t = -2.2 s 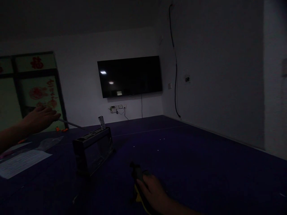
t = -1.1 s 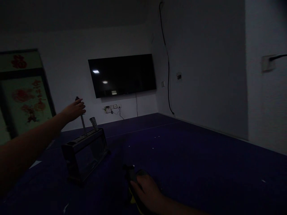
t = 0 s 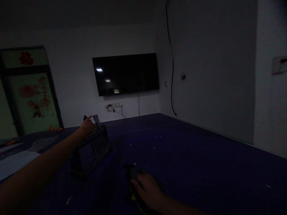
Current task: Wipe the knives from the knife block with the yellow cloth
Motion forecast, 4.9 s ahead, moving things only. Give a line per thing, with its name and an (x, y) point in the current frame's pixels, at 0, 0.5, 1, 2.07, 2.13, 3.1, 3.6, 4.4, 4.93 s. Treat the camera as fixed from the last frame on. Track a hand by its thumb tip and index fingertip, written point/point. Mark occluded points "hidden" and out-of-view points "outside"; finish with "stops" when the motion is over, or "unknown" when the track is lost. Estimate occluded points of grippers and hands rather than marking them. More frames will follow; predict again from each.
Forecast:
black knife block with clear sides: (92, 151) (92, 151) hidden (87, 148) (87, 147) (125, 141) (159, 130) (171, 136) (169, 137)
black-handled knife: (87, 122) (86, 124) (86, 124) (87, 122) (87, 120) (124, 111) (156, 105) (171, 110) (167, 112)
steel cleaver with silver handle: (97, 121) (97, 121) (97, 121) (97, 120) (97, 118) (137, 112) (164, 108) (174, 114) (170, 115)
yellow and grey cloth: (135, 186) (135, 184) (131, 188) (136, 194) stops
left hand: (91, 128)/(93, 132) (77, 132)/(73, 125) unknown
right hand: (132, 180)/(134, 189) (132, 181)/(133, 190) (129, 190)/(133, 192) (131, 188)/(129, 171) (131, 183)/(129, 167) (142, 121)/(141, 114) (165, 118)/(177, 113) (174, 124)/(193, 122) (170, 124)/(188, 121)

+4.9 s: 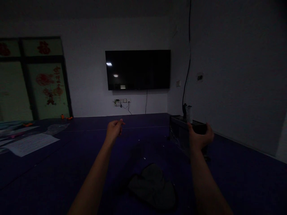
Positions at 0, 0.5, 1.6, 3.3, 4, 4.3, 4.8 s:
yellow and grey cloth: (152, 186) (152, 186) (167, 151) (213, 164) stops
left hand: (122, 120)/(124, 125) (123, 121)/(124, 126) (116, 116)/(118, 121) (118, 116)/(121, 121) (153, 143)/(149, 143) (153, 144)/(149, 143) (156, 145)/(152, 146)
right hand: (187, 124)/(207, 123) (186, 117)/(206, 113) (170, 129)/(165, 124) (221, 115)/(226, 110) (133, 120)/(123, 129) (129, 123)/(124, 133) (129, 125)/(126, 137)

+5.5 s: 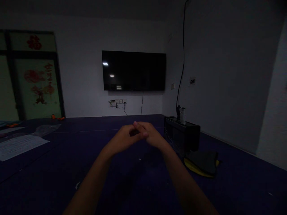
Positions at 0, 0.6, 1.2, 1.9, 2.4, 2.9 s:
black knife block with clear sides: (181, 136) (181, 136) (176, 136) (176, 132) (166, 119) (144, 130)
black-handled knife: (178, 113) (178, 113) (177, 113) (180, 109) (172, 92) (148, 97)
steel cleaver with silver handle: (183, 116) (183, 116) (182, 115) (184, 112) (183, 99) (163, 100)
left hand: (146, 134)/(146, 132) (99, 109)/(102, 115) (97, 109)/(100, 115) (98, 109)/(101, 115) (108, 110)/(109, 114) (123, 119)/(118, 109)
right hand: (133, 124)/(133, 134) (183, 119)/(203, 118) (182, 122)/(200, 122) (186, 119)/(198, 119) (185, 109)/(190, 106) (168, 109)/(163, 107)

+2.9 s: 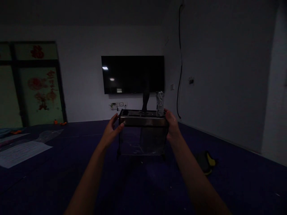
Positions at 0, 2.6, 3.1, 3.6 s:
black knife block with clear sides: (143, 134) (102, 143) stops
black-handled knife: (146, 101) (101, 118) stops
steel cleaver with silver handle: (160, 104) (110, 117) stops
yellow and grey cloth: (205, 163) (193, 163) (162, 137) (145, 182)
left hand: (123, 123)/(118, 114) (94, 133)/(82, 132) (75, 129)/(73, 127) (74, 124)/(79, 122)
right hand: (167, 112)/(162, 110) (193, 145)/(197, 142) (160, 122)/(156, 116) (136, 154)/(139, 158)

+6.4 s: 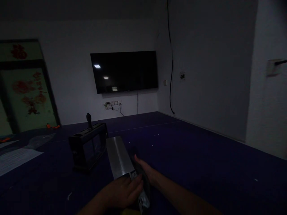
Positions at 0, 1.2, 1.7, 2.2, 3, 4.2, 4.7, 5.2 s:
steel cleaver with silver handle: (123, 164) (121, 162) (120, 160) (119, 161) (121, 159) (121, 157) (125, 161) (125, 159)
yellow and grey cloth: hidden (136, 195) (145, 162) (142, 165) (144, 167) (139, 167) stops
left hand: (134, 193)/(142, 187) (131, 179)/(131, 183) (132, 180)/(131, 181) (129, 178)/(132, 177) (132, 180)/(130, 195) (131, 184)/(130, 194) (134, 187)/(132, 184) (135, 189)/(137, 182)

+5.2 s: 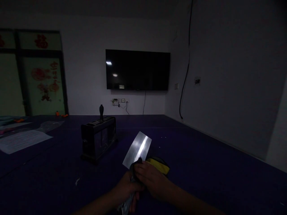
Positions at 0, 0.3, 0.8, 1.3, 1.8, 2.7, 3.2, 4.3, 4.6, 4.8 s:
steel cleaver with silver handle: (135, 155) (136, 154) (137, 155) (136, 157) (135, 158) (136, 159) (137, 160) stops
yellow and grey cloth: (152, 165) (152, 166) (153, 165) (153, 164) (153, 164) (150, 162) (146, 159) (148, 157) (148, 158) (147, 159)
left hand: (146, 187)/(146, 181) (145, 186)/(144, 184) (145, 186)/(141, 181) (145, 185)/(140, 181) (145, 185)/(141, 180) (145, 185)/(142, 180) (145, 186)/(141, 181) (147, 187)/(141, 183) stops
right hand: (144, 184)/(134, 177) (142, 181)/(134, 176) (144, 180)/(136, 174) (148, 172)/(139, 166) (149, 172)/(139, 164) (150, 171)/(140, 164) (154, 166)/(144, 156) (155, 164)/(145, 153) (154, 167)/(145, 153) (153, 169)/(143, 156)

